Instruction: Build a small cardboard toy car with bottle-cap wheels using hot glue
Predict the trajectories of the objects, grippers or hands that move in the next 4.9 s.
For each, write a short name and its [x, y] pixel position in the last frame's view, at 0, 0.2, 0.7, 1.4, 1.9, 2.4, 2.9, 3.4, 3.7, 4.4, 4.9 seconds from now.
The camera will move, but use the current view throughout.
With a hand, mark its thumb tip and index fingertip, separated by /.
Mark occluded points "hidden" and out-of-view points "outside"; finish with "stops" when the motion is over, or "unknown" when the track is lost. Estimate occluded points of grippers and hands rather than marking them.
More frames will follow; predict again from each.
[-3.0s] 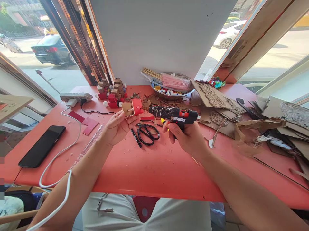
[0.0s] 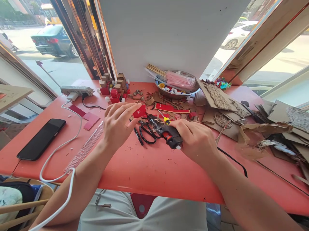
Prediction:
red and brown cardboard car body: [139, 112] [132, 104] [131, 103] [128, 135] [129, 152] [129, 153] [128, 153] [123, 140] [125, 142] stops
black hot glue gun: [167, 133] [174, 120] [194, 126] [187, 128] stops
left hand: [138, 113]/[140, 106] [134, 108]/[129, 95] [128, 103]/[128, 94] [130, 136]/[124, 127] [123, 155]/[125, 140] [123, 152]/[126, 143] [125, 154]/[127, 145] [119, 140]/[120, 132] [124, 144]/[120, 124] [115, 102]/[115, 99] [107, 96]/[109, 97]
right hand: [169, 128]/[165, 129] [176, 121]/[175, 119] [195, 131]/[196, 125] [191, 130]/[186, 121] [133, 157]/[130, 144] [133, 154]/[126, 149] [132, 155]/[126, 150] [141, 137]/[139, 131] [142, 138]/[140, 134] [174, 111]/[170, 114] [164, 115]/[162, 114]

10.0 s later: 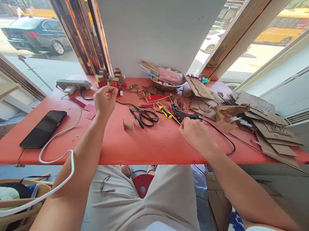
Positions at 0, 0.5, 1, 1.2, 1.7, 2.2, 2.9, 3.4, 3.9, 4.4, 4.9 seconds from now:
red and brown cardboard car body: [128, 126] [128, 126] [125, 119] [125, 119] [125, 117] [129, 125] [131, 126] [132, 124] [132, 124] stops
wooden skewer: [173, 117] [159, 106] [155, 116] [154, 115] [153, 116] [150, 123] [149, 124] [151, 123] [151, 124] [151, 124] [152, 122]
left hand: [114, 89]/[115, 92] [127, 123]/[126, 114] [125, 125]/[124, 121] [127, 126]/[124, 120] [128, 125]/[124, 114] [128, 131]/[128, 118] [131, 133]/[130, 117] [124, 122]/[125, 123] [128, 129]/[127, 117] [128, 130]/[128, 118] [122, 124]/[123, 126]
right hand: [187, 125]/[182, 129] [168, 118]/[162, 118] [167, 115]/[162, 119] [167, 115]/[161, 118] [167, 115]/[160, 118] [160, 122]/[153, 125] [158, 123]/[150, 127] [158, 123]/[153, 127] [158, 123]/[152, 128] [158, 124]/[151, 127] [158, 122]/[150, 125]

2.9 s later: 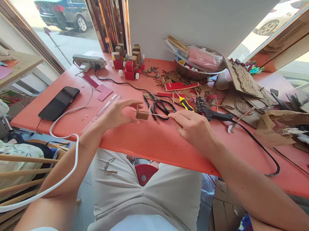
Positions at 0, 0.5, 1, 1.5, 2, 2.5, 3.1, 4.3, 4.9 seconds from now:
red and brown cardboard car body: [142, 114] [143, 113] [143, 113] [144, 114] [146, 113] [142, 102] stops
wooden skewer: [164, 116] [167, 115] [166, 116] [166, 116] [169, 114] [170, 92] stops
black scissors: [161, 107] [161, 107] [161, 107] [161, 107] [161, 107] [159, 106] [172, 116] [170, 115] [170, 115]
left hand: [141, 122]/[143, 104] [135, 109]/[136, 110] [138, 118]/[139, 104] [138, 118]/[140, 105] [133, 110]/[134, 113] [126, 100]/[125, 102] [126, 99]/[125, 102] [131, 102]/[130, 105] [132, 103]/[130, 106]
right hand: [174, 117]/[164, 119] [174, 116]/[167, 120] [174, 117]/[166, 121] [174, 117]/[165, 119] [174, 115]/[164, 117] [162, 112]/[160, 111] [167, 125]/[175, 122] [160, 100]/[160, 124] [163, 99]/[162, 123]

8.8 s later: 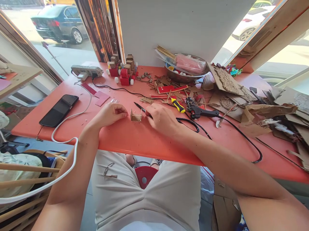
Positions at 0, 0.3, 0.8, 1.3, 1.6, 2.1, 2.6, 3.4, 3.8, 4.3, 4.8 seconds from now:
left hand: [127, 114]/[125, 117] [128, 114]/[125, 116] [128, 101]/[117, 107] [124, 66]/[121, 76] [124, 72]/[123, 79] [129, 77]/[127, 81] [130, 83]/[130, 88] [131, 82]/[133, 87] [131, 81]/[132, 86] [130, 82]/[132, 87] [128, 85]/[130, 91]
right hand: [147, 114]/[143, 115] [146, 115]/[143, 115] [147, 114]/[146, 113] [144, 115]/[143, 116] [144, 117]/[144, 118] [181, 91]/[177, 93] [186, 93]/[183, 98] [197, 70]/[191, 73] [175, 79]/[172, 78] [197, 66]/[201, 56] [179, 74]/[187, 74]

